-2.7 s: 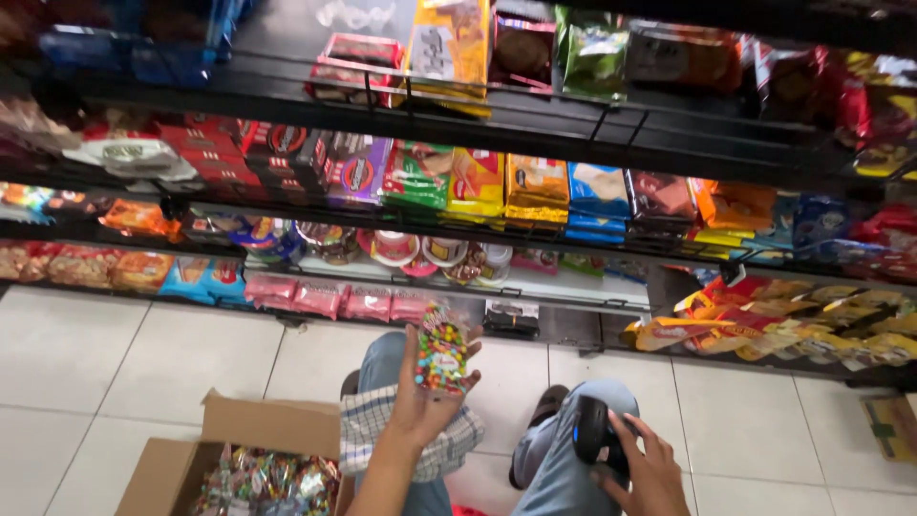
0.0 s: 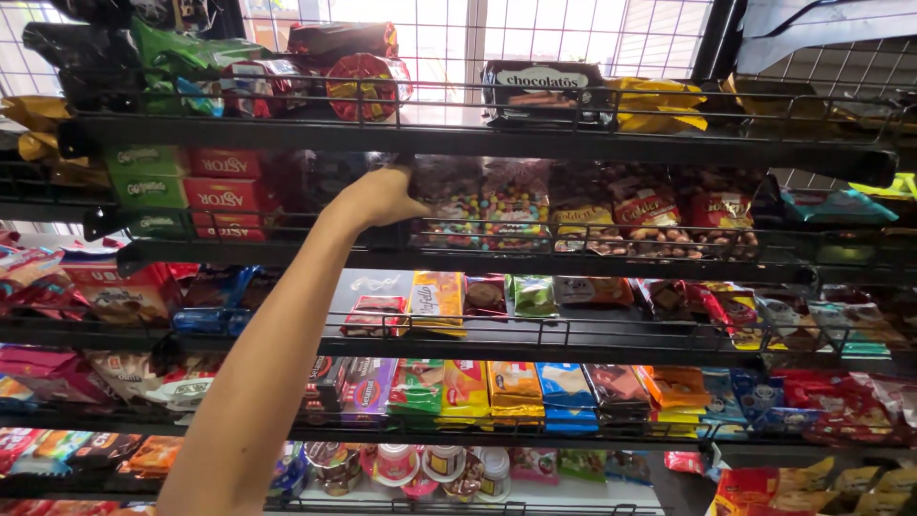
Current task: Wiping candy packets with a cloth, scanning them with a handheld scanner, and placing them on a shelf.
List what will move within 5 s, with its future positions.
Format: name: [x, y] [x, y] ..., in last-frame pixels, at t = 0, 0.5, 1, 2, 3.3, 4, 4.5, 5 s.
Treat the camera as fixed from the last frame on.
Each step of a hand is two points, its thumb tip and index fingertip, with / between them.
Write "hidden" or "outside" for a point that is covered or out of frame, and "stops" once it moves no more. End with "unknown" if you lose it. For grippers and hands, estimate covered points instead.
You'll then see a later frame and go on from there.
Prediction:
clear packet of colorful candy: [449, 206] [436, 221] hidden hidden hidden hidden hidden hidden
left hand: [435, 216]/[418, 179] [444, 271]/[456, 209] [327, 492]/[300, 449] outside outside outside outside outside

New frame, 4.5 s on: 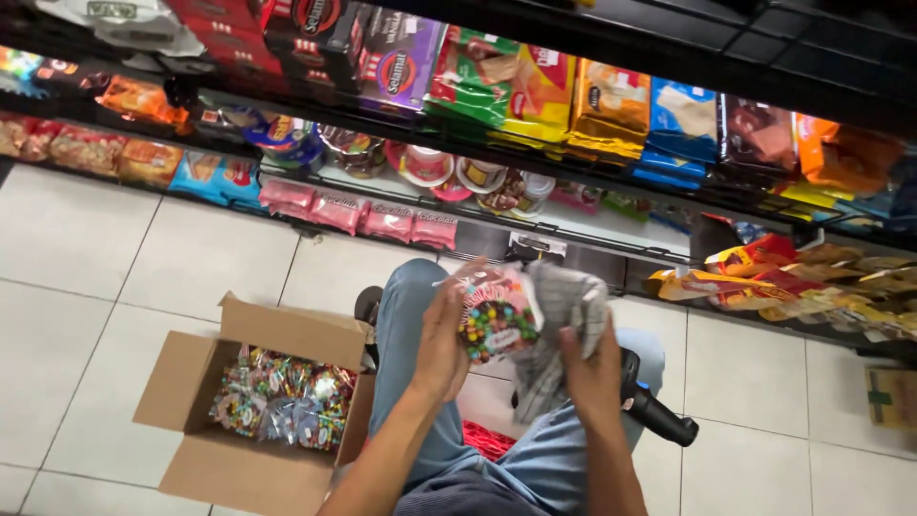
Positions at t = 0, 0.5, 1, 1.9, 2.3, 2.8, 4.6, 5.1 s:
clear packet of colorful candy: [496, 311] [504, 324] [496, 295] [485, 273] [485, 276] [503, 283] hidden hidden
white checkered cloth: [562, 330] [534, 297] [491, 312] [488, 320] [500, 324] [486, 322] [505, 325] [515, 334]
left hand: [462, 289]/[490, 267] [469, 298]/[505, 274] [462, 297]/[498, 265] [437, 274]/[474, 240] [447, 262]/[479, 248] [456, 282]/[493, 252] [472, 285]/[504, 277] [478, 286]/[515, 277]
right hand: [552, 342]/[570, 305] [531, 326]/[530, 285] [495, 337]/[496, 298] [460, 364]/[461, 306] [472, 370]/[467, 331] [474, 349]/[473, 307] unknown

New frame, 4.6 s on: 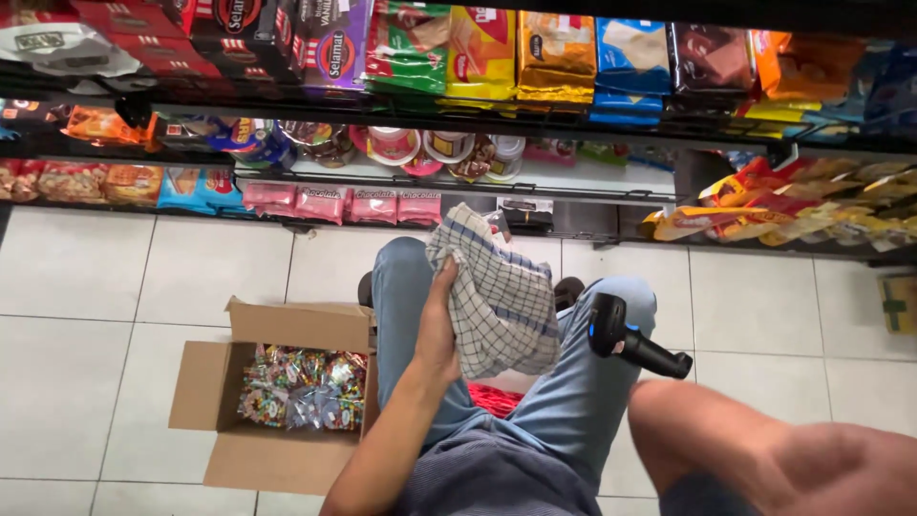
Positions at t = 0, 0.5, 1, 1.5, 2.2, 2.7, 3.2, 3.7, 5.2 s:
clear packet of colorful candy: hidden hidden hidden hidden hidden hidden hidden [353, 251] [393, 270]
white checkered cloth: [497, 298] [525, 302] [547, 305] [530, 286] [493, 296] [466, 294] [466, 280] [431, 302] [392, 353]
left hand: [453, 263]/[485, 250] [456, 265]/[495, 249] [472, 266]/[510, 250] [468, 275]/[509, 263] [450, 272]/[476, 244] [440, 271]/[475, 243] [441, 283]/[476, 259] [317, 256]/[353, 219] [326, 246]/[412, 232]

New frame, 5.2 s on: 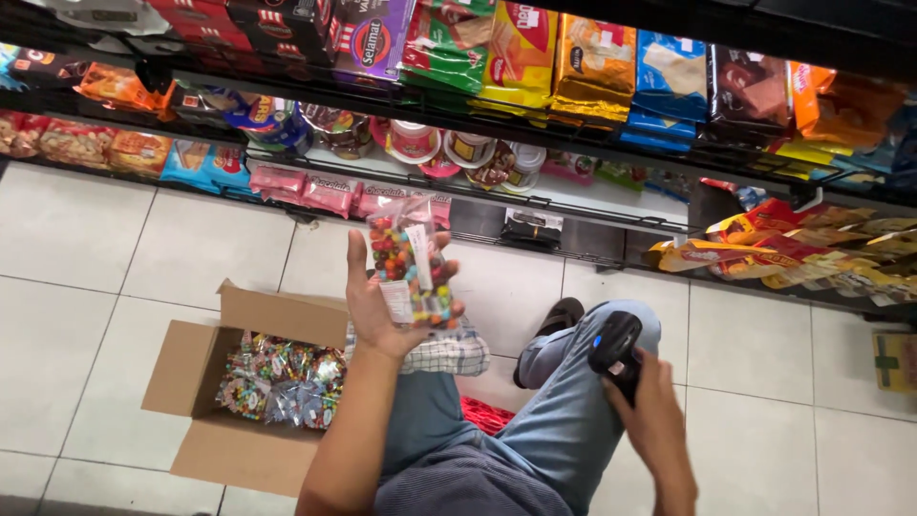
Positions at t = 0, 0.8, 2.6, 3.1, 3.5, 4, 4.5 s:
clear packet of colorful candy: [411, 267] [463, 252] hidden hidden hidden hidden hidden
black handheld barcode scanner: [620, 358] [578, 352] hidden hidden hidden hidden hidden
left hand: [346, 235]/[434, 230] [411, 230]/[452, 193] unknown
right hand: [606, 379]/[638, 348] [562, 376]/[557, 374] unknown

